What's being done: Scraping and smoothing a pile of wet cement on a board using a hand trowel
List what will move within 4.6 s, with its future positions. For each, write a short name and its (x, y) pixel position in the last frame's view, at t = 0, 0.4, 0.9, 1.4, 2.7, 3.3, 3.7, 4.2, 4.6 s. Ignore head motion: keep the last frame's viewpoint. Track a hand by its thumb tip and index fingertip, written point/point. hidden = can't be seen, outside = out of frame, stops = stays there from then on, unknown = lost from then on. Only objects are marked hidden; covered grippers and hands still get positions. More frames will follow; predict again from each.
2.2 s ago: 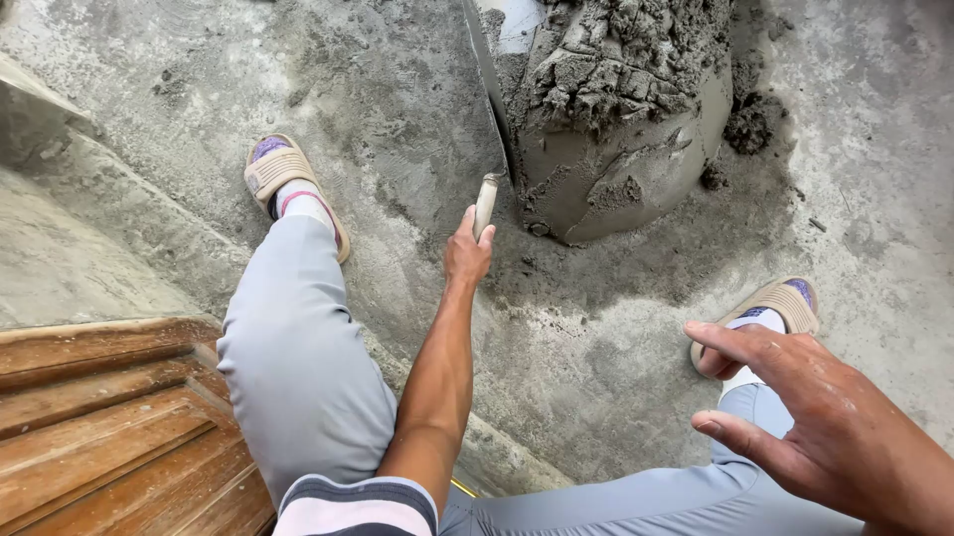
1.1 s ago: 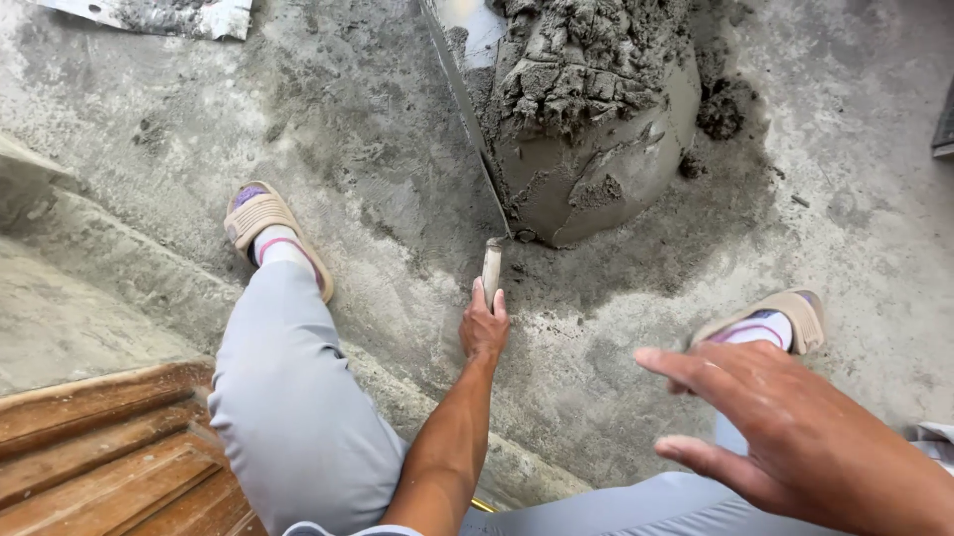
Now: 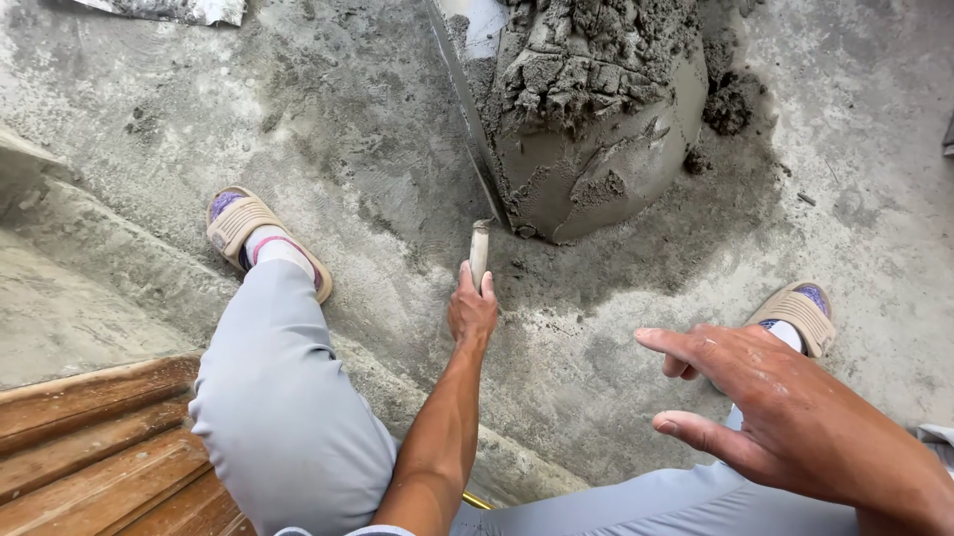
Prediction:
hand trowel with pale handle: (486, 217) (502, 214) (637, 68) (679, 145) (581, 245) (620, 216) (596, 225) (581, 270) (603, 220)
left hand: (483, 276)/(463, 262) (493, 277)/(479, 257) (629, 182)/(596, 143) (457, 205)/(458, 195) (408, 222)/(397, 208) (409, 224)/(400, 208) (418, 214)/(409, 196) stops
right hand: (665, 429)/(643, 337) (689, 391)/(674, 310) (587, 136)/(625, 130) (638, 180)/(668, 180) (591, 284)/(603, 277) (619, 251)/(633, 240) (597, 257)/(614, 253) (590, 305)/(606, 290) (606, 253)/(625, 249)

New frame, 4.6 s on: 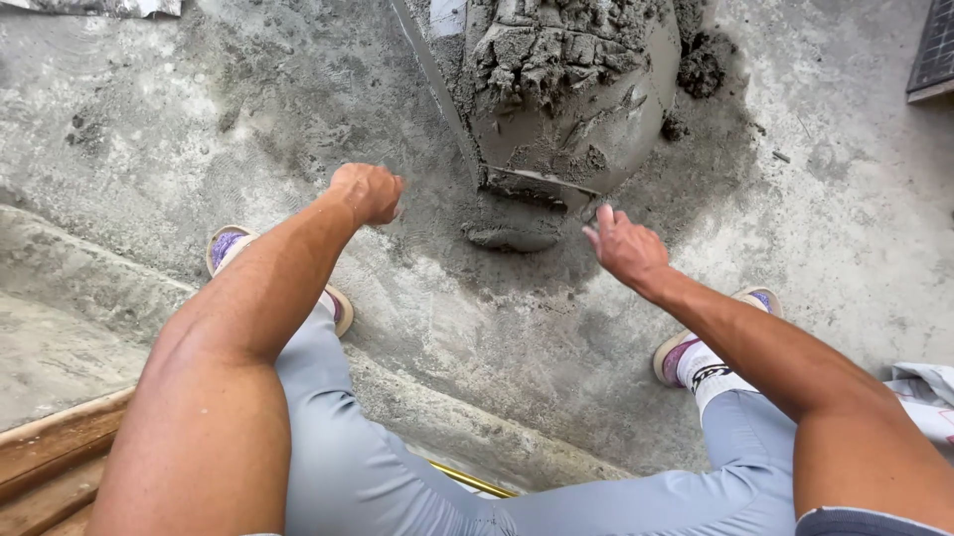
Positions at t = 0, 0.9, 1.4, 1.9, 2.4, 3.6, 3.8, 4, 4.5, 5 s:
hand trowel with pale handle: (581, 195) (559, 212) (553, 285) (553, 240) (561, 223) (598, 112) (538, 212) (509, 249) (534, 207) (565, 173)
left hand: (392, 212)/(381, 194) (392, 205)/(386, 187) (367, 194)/(361, 189) (385, 185)/(378, 183) (388, 193)/(381, 182) (373, 190)/(365, 186) (372, 192)/(367, 186) (378, 193)/(373, 189) (376, 190)/(370, 191) (371, 185)/(366, 186)
right hand: (587, 229)/(606, 223) (575, 244)/(590, 235) (575, 293)/(592, 286) (572, 243)/(589, 239) (579, 230)/(598, 220) (614, 116)/(617, 136) (569, 221)/(579, 217) (539, 252)/(548, 242) (558, 212)/(571, 202) (601, 182)/(611, 158)

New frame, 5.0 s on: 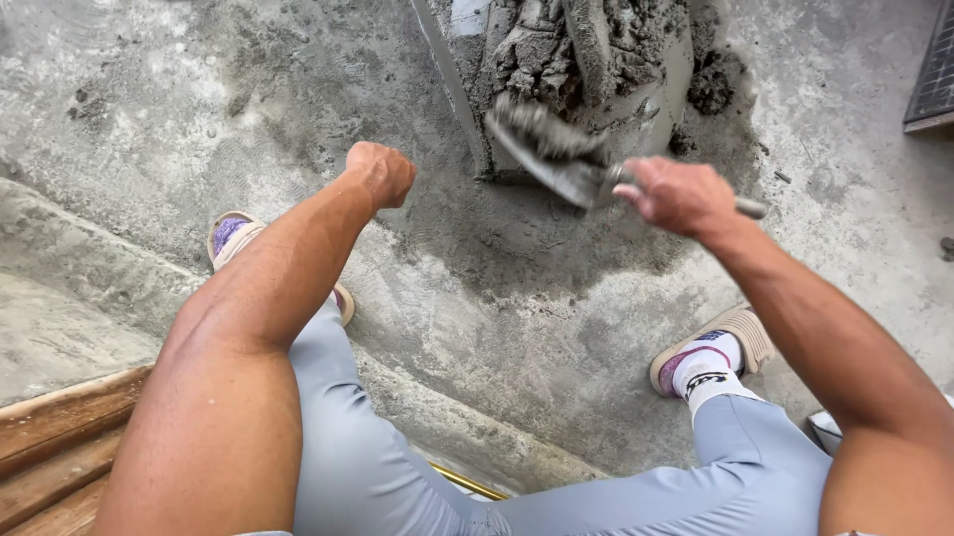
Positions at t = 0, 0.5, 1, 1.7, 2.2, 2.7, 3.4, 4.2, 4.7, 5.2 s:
hand trowel with pale handle: (589, 182) (653, 58) (597, 235) (515, 224) (473, 185) (484, 190) (498, 264) (462, 169) (483, 217) (450, 149)
left hand: (390, 181)/(384, 182) (388, 171)/(370, 183) (387, 179)/(383, 180) (390, 172)/(386, 168) (378, 169)/(375, 166) (368, 165)/(364, 165) (369, 175)/(359, 175) (362, 165)/(360, 161) (353, 156)/(354, 152) (303, 139)/(299, 146)
right hand: (625, 193)/(635, 170) (670, 61)/(656, 88) (630, 250)/(645, 241) (506, 268)/(532, 256) (451, 212)/(469, 212) (461, 216)/(478, 219) (477, 289)/(488, 286) (439, 194)/(456, 191) (466, 243)/(472, 241) (429, 177)/(445, 171)

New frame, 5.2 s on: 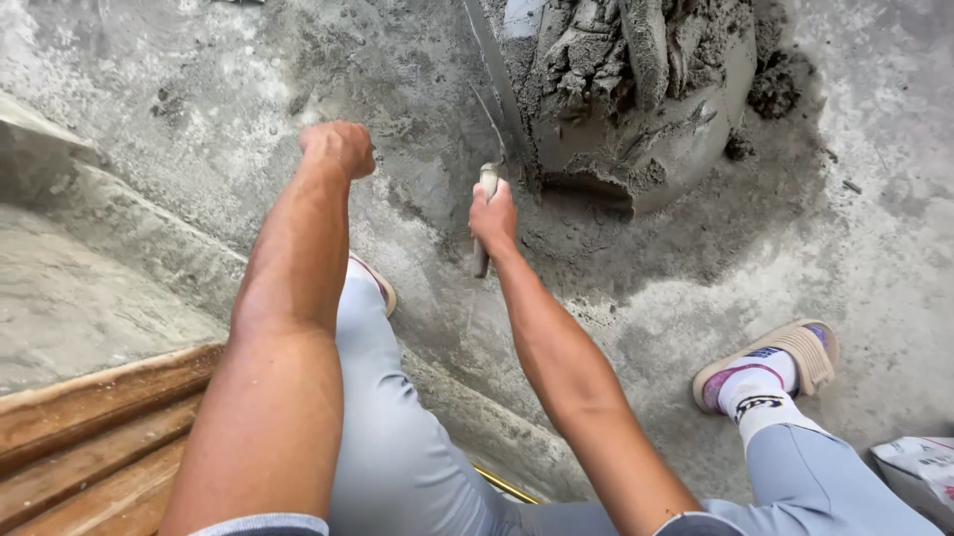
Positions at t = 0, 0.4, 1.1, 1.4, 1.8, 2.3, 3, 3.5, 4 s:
hand trowel with pale handle: (495, 161) (502, 146) (528, 223) (543, 256) (569, 238) (603, 223) (570, 231) (601, 217) (675, 229)
left hand: (350, 146)/(345, 153) (359, 148)/(356, 153) (352, 150)/(348, 152) (353, 154)/(350, 154) (357, 152)/(356, 153) (354, 157)/(350, 159) (368, 158)/(364, 159) (363, 156)/(358, 157) (370, 159)/(364, 158)
right hand: (473, 188)/(487, 183) (485, 170)/(495, 168) (508, 253)/(517, 250) (527, 289)/(537, 284) (567, 272)/(577, 262) (614, 261)/(620, 248) (580, 272)/(585, 260) (607, 252)/(614, 240) (696, 271)/(704, 263)

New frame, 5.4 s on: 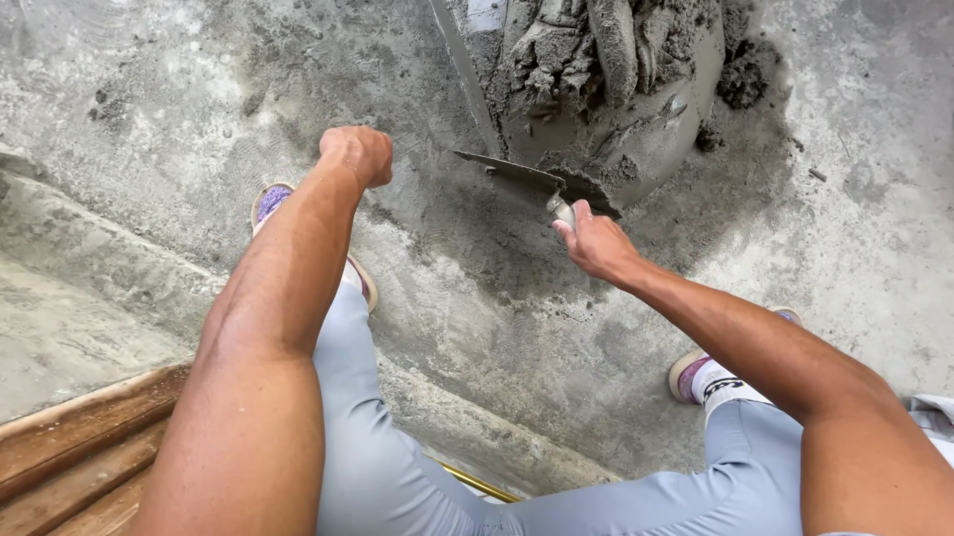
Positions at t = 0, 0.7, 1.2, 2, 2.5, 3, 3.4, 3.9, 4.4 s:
hand trowel with pale handle: (549, 189) (571, 193) (620, 213) (681, 259) (670, 245) (644, 288) (606, 243) (561, 222) (562, 223)
left hand: (370, 161)/(366, 160) (370, 159)/(368, 161) (369, 160)/(363, 162) (368, 160)/(361, 161) (369, 157)/(363, 158) (377, 162)/(370, 164) (389, 169)/(384, 166) (392, 166)/(386, 170) (397, 198)/(391, 197)
right hand: (554, 230)/(572, 226) (576, 235)/(592, 229) (630, 248)/(645, 244) (678, 296)/(694, 294) (675, 283)/(684, 273) (683, 289)/(692, 292) (632, 250)/(643, 253) (582, 224)/(592, 234) (615, 254)/(628, 246)

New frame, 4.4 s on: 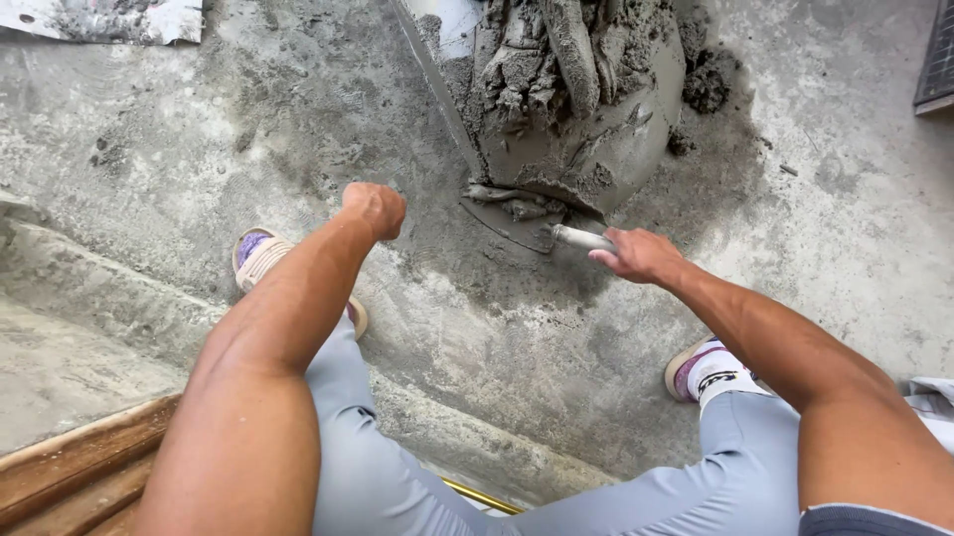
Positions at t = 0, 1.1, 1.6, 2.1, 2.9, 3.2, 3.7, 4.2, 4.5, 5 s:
hand trowel with pale handle: (546, 231) (612, 61) (479, 245) (490, 217) (505, 201) (470, 177) (393, 126) (428, 159) (442, 161) (450, 171)
left hand: (385, 218)/(380, 218) (406, 227)/(402, 224) (404, 241)/(402, 229) (406, 237)/(404, 226) (410, 239)/(411, 226) (423, 261)/(422, 249) (367, 261)/(355, 262) (371, 225)/(357, 229) (365, 224)/(356, 227) (359, 221)/(353, 222)
right hand: (598, 258)/(612, 249) (648, 124)/(630, 154) (520, 279)/(537, 286) (536, 249)/(547, 264) (564, 227)/(569, 253) (517, 245)/(531, 233) (386, 176)/(401, 178) (410, 205)/(427, 208) (418, 210)/(436, 211) (431, 221)/(447, 221)

